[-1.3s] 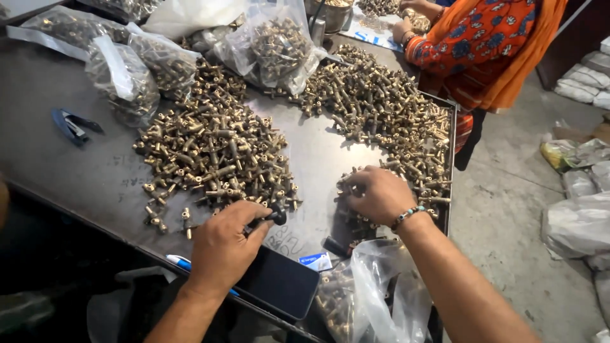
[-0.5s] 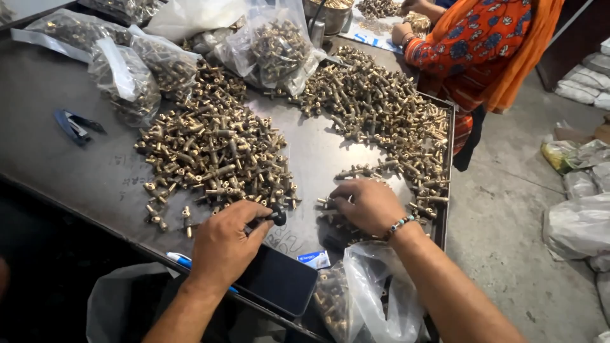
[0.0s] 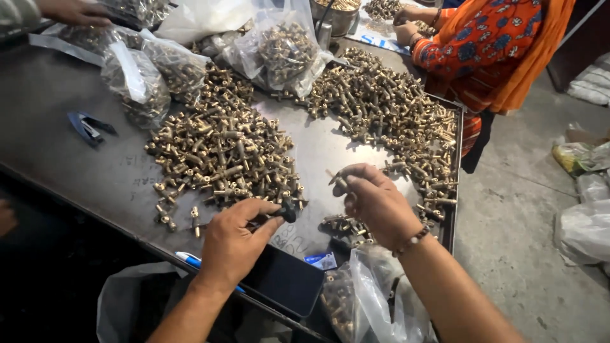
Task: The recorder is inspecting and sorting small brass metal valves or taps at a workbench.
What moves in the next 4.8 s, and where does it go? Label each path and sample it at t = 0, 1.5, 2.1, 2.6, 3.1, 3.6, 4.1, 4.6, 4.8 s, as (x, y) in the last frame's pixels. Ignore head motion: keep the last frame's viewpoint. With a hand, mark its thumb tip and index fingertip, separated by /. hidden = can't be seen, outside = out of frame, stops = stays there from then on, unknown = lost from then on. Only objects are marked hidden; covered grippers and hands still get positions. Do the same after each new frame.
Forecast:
black round-headed gauge tool: (286, 212) (270, 206) (279, 218) (293, 212) (293, 214) (270, 203) (282, 215) (283, 206) (284, 211)
small brass valve: (340, 183) (327, 173) hidden hidden hidden hidden hidden hidden hidden
small brass valve: hidden hidden (335, 211) (312, 208) (305, 209) (335, 189) hidden hidden hidden
small brass valve: hidden hidden hidden hidden hidden hidden (351, 173) (302, 203) (310, 204)
left hand: (279, 220)/(274, 208) (263, 215)/(256, 205) (271, 225)/(268, 214) (285, 222)/(284, 209) (284, 217)/(285, 213) (263, 211)/(257, 201) (275, 222)/(270, 211) stops
right hand: (351, 179)/(344, 176) (335, 168)/(325, 179) (328, 222)/(335, 210) (317, 194)/(319, 208) (309, 205)/(306, 209) (337, 175)/(330, 188) (349, 176)/(354, 172) (310, 202)/(308, 199) (305, 221)/(315, 203)

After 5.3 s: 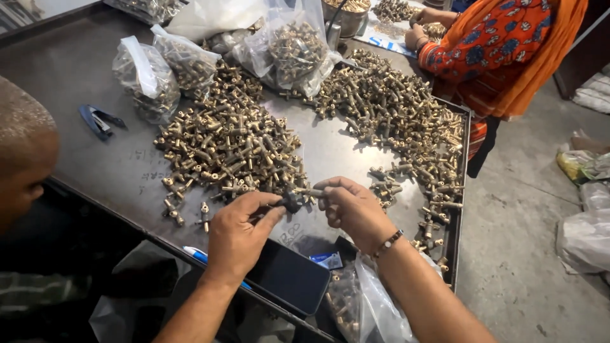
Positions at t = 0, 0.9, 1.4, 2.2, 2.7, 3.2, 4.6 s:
black round-headed gauge tool: (291, 202) (289, 203) (287, 210) (284, 200) (295, 212) (293, 207) (300, 220)
small brass valve: (311, 192) (309, 204) (298, 206) hidden hidden hidden hidden
small brass valve: hidden hidden hidden hidden (352, 217) (320, 201) (316, 220)
left hand: (282, 211)/(276, 201) (282, 212)/(277, 201) (278, 215)/(280, 205) (276, 208)/(271, 198) (287, 219)/(283, 206) (286, 216)/(283, 203) (291, 226)/(291, 215)
right hand: (328, 191)/(319, 190) (324, 202)/(312, 199) (307, 212)/(301, 205) (314, 158)/(312, 120) (360, 224)/(358, 212) (320, 212)/(325, 203) (323, 219)/(317, 212)

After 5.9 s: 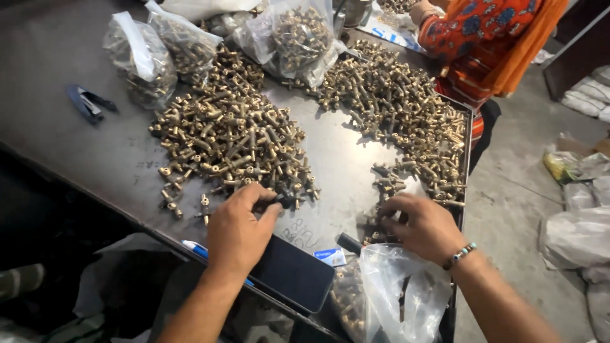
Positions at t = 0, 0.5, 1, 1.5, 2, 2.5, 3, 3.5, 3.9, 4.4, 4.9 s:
black round-headed gauge tool: (283, 200) (290, 200) (299, 200) (300, 204) (288, 194) (294, 203) (295, 203) (295, 203) (292, 193) (293, 200) (305, 207)
small brass valve: hidden (331, 180) (312, 197) (314, 202) hidden hidden hidden hidden hidden hidden hidden
small brass valve: hidden hidden hidden hidden hidden hidden hidden (346, 172) (315, 187) (306, 199) (318, 203)
left hand: (277, 205)/(269, 197) (282, 207)/(276, 195) (291, 210)/(288, 195) (291, 212)/(290, 199) (282, 205)/(275, 195) (287, 210)/(280, 198) (288, 210)/(283, 198) (288, 208)/(282, 196) (284, 200)/(281, 190) (284, 206)/(285, 191) (294, 217)/(293, 204)
right hand: (385, 225)/(382, 216) (343, 177)/(335, 177) (321, 194)/(313, 198) (318, 198)/(318, 216) (298, 168)/(300, 134) (373, 171)/(381, 165) (338, 197)/(343, 182) (346, 159)/(351, 165) (322, 190)/(315, 184) (315, 211)/(310, 198) (325, 202)/(320, 202)

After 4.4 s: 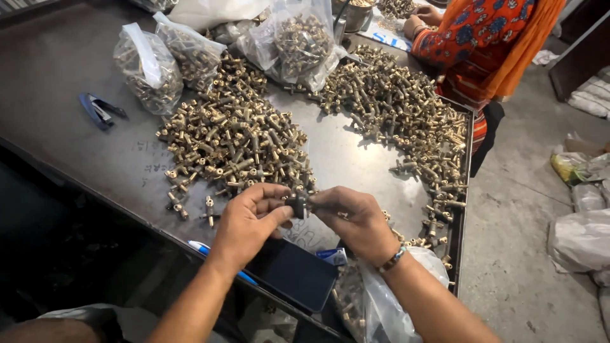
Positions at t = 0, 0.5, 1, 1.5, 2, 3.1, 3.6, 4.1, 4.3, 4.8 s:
black round-headed gauge tool: (297, 205) (309, 211) (289, 200) (297, 203) (303, 202) (295, 205) (300, 209) (297, 199) (300, 202) (296, 208)
small brass valve: (310, 204) (322, 209) hidden hidden hidden hidden hidden hidden hidden hidden
small brass valve: hidden hidden hidden (330, 193) (316, 199) hidden hidden hidden hidden hidden
small brass valve: hidden hidden hidden hidden hidden (348, 210) (344, 201) (318, 200) (316, 201) (310, 207)
left hand: (289, 211)/(290, 196) (299, 221)/(297, 209) (282, 208)/(276, 197) (290, 212)/(287, 198) (293, 211)/(292, 197) (288, 211)/(283, 201) (291, 215)/(286, 203) (288, 208)/(287, 198) (292, 213)/(289, 199) (290, 218)/(289, 205)
right hand: (319, 216)/(314, 203) (329, 207)/(324, 207) (325, 177)/(329, 153) (332, 188)/(329, 178) (321, 191)/(320, 205) (339, 145)/(343, 113) (340, 200)/(355, 202) (332, 198)/(327, 197) (330, 200)/(325, 197) (319, 209)/(315, 203)

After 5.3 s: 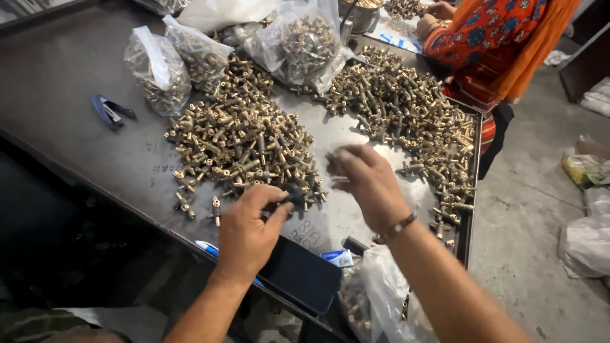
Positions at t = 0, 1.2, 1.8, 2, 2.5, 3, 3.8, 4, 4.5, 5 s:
black round-headed gauge tool: (293, 195) (307, 215) (306, 206) (309, 210) (312, 221) (304, 210) (308, 211) (309, 208) (314, 216) (316, 220)
small brass valve: hidden (361, 209) (322, 209) (322, 210) (326, 222) hidden hidden hidden hidden hidden
small brass valve: hidden hidden hidden hidden hidden hidden (351, 200) (329, 204) (330, 217) (329, 218)
left hand: (289, 205)/(281, 195) (300, 222)/(294, 211) (298, 216)/(296, 204) (302, 219)/(302, 205) (303, 227)/(303, 215) (295, 219)/(293, 206) (302, 221)/(297, 208) (302, 221)/(300, 206) (305, 223)/(303, 210) (306, 229)/(306, 215)
right hand: (341, 159)/(333, 152) (354, 215)/(364, 203) (329, 218)/(321, 205) (329, 221)/(322, 206) (333, 224)/(324, 214) (337, 156)/(347, 115) (361, 196)/(359, 197) (346, 204)/(337, 198) (335, 219)/(330, 211) (336, 214)/(331, 215)

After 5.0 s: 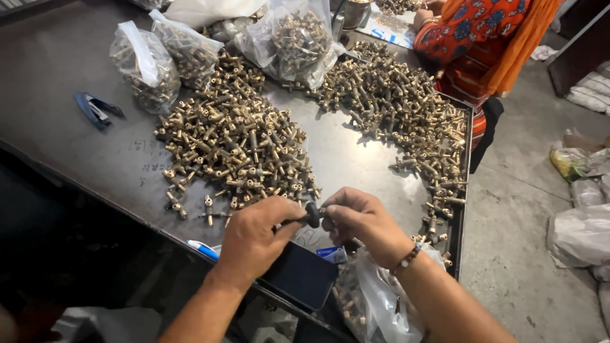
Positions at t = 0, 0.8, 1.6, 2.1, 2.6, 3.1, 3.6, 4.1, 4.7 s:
black round-headed gauge tool: (311, 215) (303, 209) (305, 209) (304, 204) (302, 212) (309, 211) (302, 215) stops
small brass valve: hidden hidden (361, 188) (328, 199) (314, 209) (326, 209) (321, 215) (324, 213) (327, 214)
left hand: (301, 225)/(301, 211) (295, 216)/(292, 204) (298, 217)/(296, 203) (298, 214)/(296, 200) (293, 221)/(295, 211) (299, 222)/(297, 209) (292, 215)/(295, 211) stops
right hand: (331, 210)/(326, 211) (375, 222)/(386, 208) (357, 199)/(359, 199) (332, 205)/(327, 197) (322, 219)/(318, 207) (329, 211)/(321, 208) (321, 226)/(319, 213) (324, 221)/(322, 206) (330, 216)/(324, 204)

